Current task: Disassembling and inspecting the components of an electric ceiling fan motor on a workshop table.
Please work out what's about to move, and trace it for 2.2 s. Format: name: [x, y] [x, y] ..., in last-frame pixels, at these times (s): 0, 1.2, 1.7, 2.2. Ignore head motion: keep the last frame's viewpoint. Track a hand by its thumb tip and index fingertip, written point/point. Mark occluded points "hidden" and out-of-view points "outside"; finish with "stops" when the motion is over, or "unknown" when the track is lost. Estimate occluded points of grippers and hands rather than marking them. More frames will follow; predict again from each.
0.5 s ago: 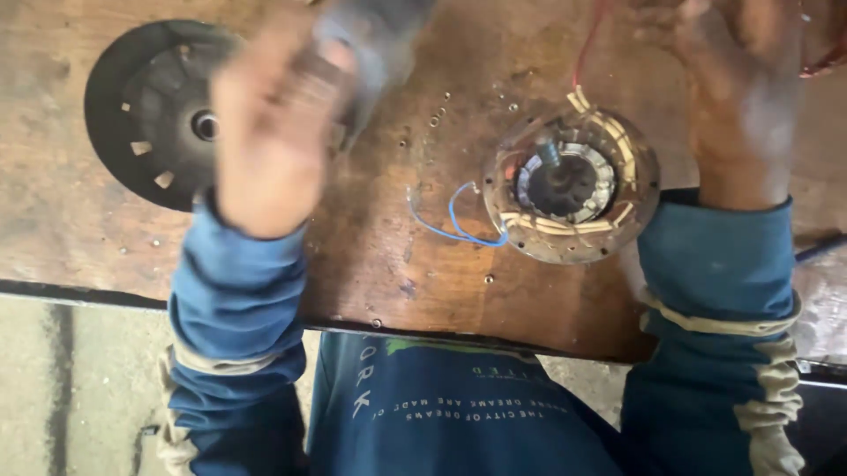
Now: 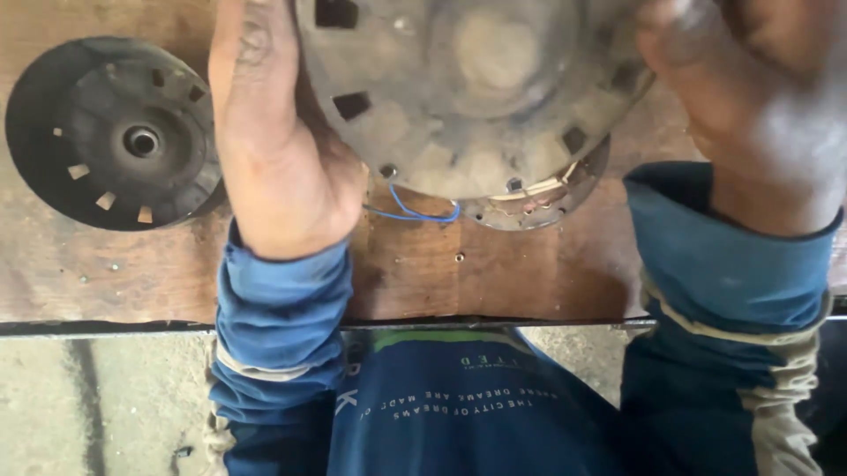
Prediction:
slotted metal motor end cover: [479, 63] [764, 115] [621, 194] [637, 208]
motor stator assembly with shaft and wires: [536, 198] [536, 198] [536, 198] [567, 131]
left hand: [265, 32]/outside [633, 203]/[662, 94] [375, 88]/[362, 77] [442, 123]/[456, 99]

